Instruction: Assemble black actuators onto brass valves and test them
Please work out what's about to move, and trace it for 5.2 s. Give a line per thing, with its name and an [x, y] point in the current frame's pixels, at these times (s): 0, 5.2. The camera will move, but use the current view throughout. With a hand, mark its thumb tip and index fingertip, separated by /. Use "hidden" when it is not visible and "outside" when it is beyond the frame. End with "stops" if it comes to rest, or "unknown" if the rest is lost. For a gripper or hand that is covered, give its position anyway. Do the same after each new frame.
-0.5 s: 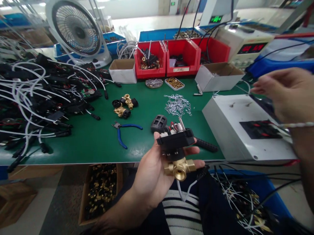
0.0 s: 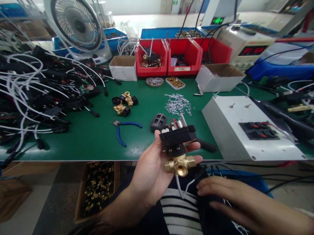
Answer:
left hand: [159, 132]/[186, 131] [202, 153]/[207, 143]

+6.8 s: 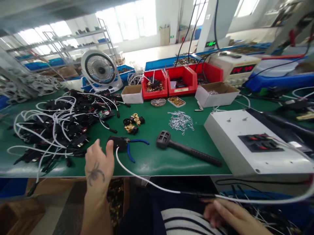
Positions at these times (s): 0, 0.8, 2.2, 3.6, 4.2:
black actuator with white cable: [118, 144] [142, 138] [204, 162] [187, 151] [192, 168]
left hand: [112, 142]/[104, 141] [145, 148]/[128, 132] [184, 174]/[200, 155] [183, 162]/[177, 136] [182, 168]/[185, 139]

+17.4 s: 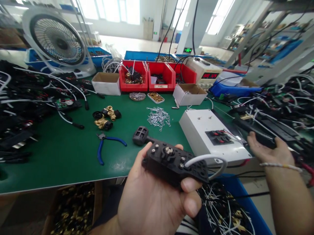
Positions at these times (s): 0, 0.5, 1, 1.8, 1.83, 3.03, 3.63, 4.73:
black actuator with white cable: [174, 164] [159, 163] [142, 161] [137, 151] [139, 152] [139, 155] hidden [172, 149]
brass valve with black collar: [104, 124] [104, 124] [104, 124] [104, 124] [104, 124] [173, 166] [158, 171] [181, 177]
black electric screwdriver: [259, 135] [251, 134] stops
left hand: [155, 144]/[181, 151] [137, 138]/[174, 143] [161, 171]/[138, 142] [138, 146]/[133, 134] [132, 140]/[128, 130] [143, 156]/[140, 143] unknown
right hand: [266, 124]/[259, 131] [199, 112]/[200, 116] [193, 113]/[197, 116] [211, 105]/[211, 109] [211, 107]/[210, 111] [186, 178]/[176, 153] [164, 174]/[157, 160] [213, 143]/[177, 127]

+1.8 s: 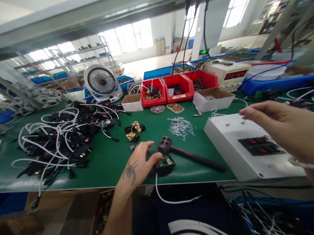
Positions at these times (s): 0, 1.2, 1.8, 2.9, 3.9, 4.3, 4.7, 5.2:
black actuator with white cable: [164, 163] [165, 166] hidden [196, 160] [163, 150] [167, 154] [168, 158] [170, 159]
brass valve with black collar: [132, 137] [202, 179] [186, 184] [214, 193] [173, 162] [179, 170] [184, 178] [190, 184]
small metal cotter pin: hidden hidden hidden hidden hidden [180, 137] [185, 155] [174, 161]
left hand: [157, 151]/[153, 142] [169, 167]/[165, 154] unknown
right hand: [238, 114]/[238, 118] [213, 189]/[201, 164] [191, 185]/[183, 171] [237, 155]/[198, 140] [182, 139]/[184, 137] [179, 136]/[179, 137] [182, 147]/[180, 144] [177, 155]/[176, 160]

